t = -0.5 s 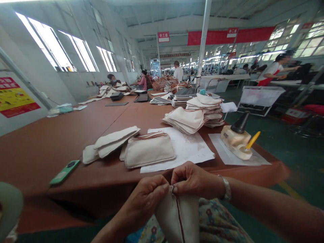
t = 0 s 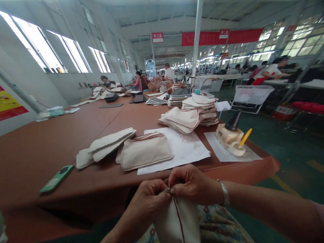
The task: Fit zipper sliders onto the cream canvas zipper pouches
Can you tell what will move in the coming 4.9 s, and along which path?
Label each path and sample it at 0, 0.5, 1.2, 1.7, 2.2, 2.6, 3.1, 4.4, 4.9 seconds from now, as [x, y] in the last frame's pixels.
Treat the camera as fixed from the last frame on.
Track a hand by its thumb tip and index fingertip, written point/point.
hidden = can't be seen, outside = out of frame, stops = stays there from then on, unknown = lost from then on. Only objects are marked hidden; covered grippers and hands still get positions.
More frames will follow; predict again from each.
cream canvas pouch with brown trim: [177, 219] [180, 230] [181, 217] [179, 213] [178, 215] [176, 213] [174, 215] [173, 220] [177, 209]
left hand: [174, 192]/[167, 201] [178, 202]/[174, 205] [172, 195]/[167, 201] [177, 191]/[171, 199] [168, 183]/[166, 202] [173, 185]/[169, 195] [173, 196]/[172, 200] [174, 202]/[174, 208] [175, 189]/[164, 204]
right hand: [172, 193]/[171, 193] [182, 202]/[180, 205] [180, 187]/[178, 198] [180, 177]/[178, 193] [179, 189]/[185, 196] [172, 188]/[183, 191] [184, 181]/[180, 183] [186, 189]/[178, 188] [176, 183]/[175, 187]

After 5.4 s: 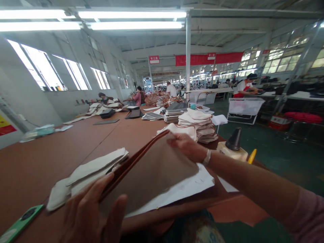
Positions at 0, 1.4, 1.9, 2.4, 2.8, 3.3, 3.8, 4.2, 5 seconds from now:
cream canvas pouch with brown trim: [151, 172] [179, 134] stops
cream canvas pouch with brown trim: hidden [136, 189] [140, 209] outside outside outside outside outside outside
left hand: [122, 198]/[111, 175] [158, 169]/[156, 167] unknown
right hand: [167, 143]/[165, 145] [153, 153]/[153, 156] [153, 166]/[153, 164] [148, 171]/[145, 172] [172, 231]/[160, 217] [165, 226]/[166, 236] [163, 225]/[169, 235] [160, 237]/[168, 238] [174, 242]/outside

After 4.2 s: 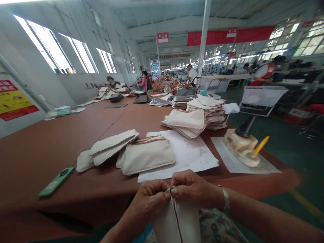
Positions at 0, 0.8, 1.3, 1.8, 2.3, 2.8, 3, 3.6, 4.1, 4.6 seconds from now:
cream canvas pouch with brown trim: [176, 219] [182, 225] [183, 242] [192, 239] [191, 241] [195, 241] outside [195, 241] outside [232, 232]
left hand: [173, 195]/[169, 202] [178, 200]/[174, 209] [182, 214]/[178, 222] [184, 216]/[175, 223] [181, 215]/[175, 224] [190, 216]/[180, 222] [179, 207]/[179, 221] [179, 222]/[177, 227] [190, 205]/[180, 218] [179, 186]/[179, 174]
right hand: [172, 192]/[177, 194] [181, 199]/[178, 199] [190, 223]/[187, 222] [193, 200]/[191, 217] [196, 221]/[198, 228] [189, 218]/[197, 222] [194, 225]/[197, 228] [194, 214]/[199, 221] [191, 207]/[193, 211] [208, 166]/[210, 170]

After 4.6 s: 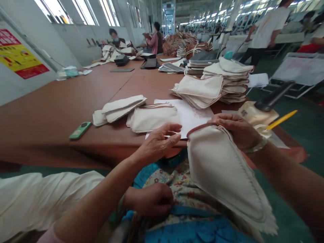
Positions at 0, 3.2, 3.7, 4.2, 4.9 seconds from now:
cream canvas pouch with brown trim: [225, 174] outside hidden hidden [202, 170]
right hand: [217, 123]/[216, 128] outside/[186, 234] unknown

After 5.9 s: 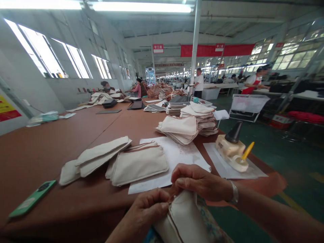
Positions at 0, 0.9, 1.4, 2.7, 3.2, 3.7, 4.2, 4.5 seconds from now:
cream canvas pouch with brown trim: [182, 219] [172, 216] [181, 215] [191, 216] [216, 212] [191, 201] [171, 229] [175, 230]
left hand: [171, 206]/[169, 209] [174, 190]/[174, 203] [170, 195]/[168, 204] [178, 202]/[171, 211] [189, 206]/[189, 204] [160, 181]/[156, 193] [183, 191]/[185, 211] [162, 232]/[167, 211]
right hand: [177, 184]/[175, 187] [179, 202]/[176, 204] [180, 189]/[175, 191] [180, 183]/[185, 187] [186, 156]/[179, 154] [204, 158]/[196, 156] [179, 237]/[167, 197] [175, 216]/[185, 203]

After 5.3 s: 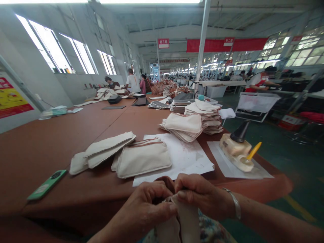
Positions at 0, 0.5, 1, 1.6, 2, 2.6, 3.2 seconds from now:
cream canvas pouch with brown trim: [180, 221] [183, 226] [180, 224] [183, 228] [183, 230] [183, 238] [194, 230]
left hand: [180, 209]/[177, 215] [176, 202]/[176, 212] [175, 204]/[173, 213] [177, 206]/[176, 213] [177, 208]/[176, 214] [185, 217]/[178, 222] [188, 214]/[176, 226]
right hand: [179, 198]/[183, 202] [176, 209]/[181, 201] [178, 204]/[180, 205] [182, 205]/[179, 205] [183, 204]/[179, 205] [192, 226]/[190, 230] [193, 199]/[191, 215]

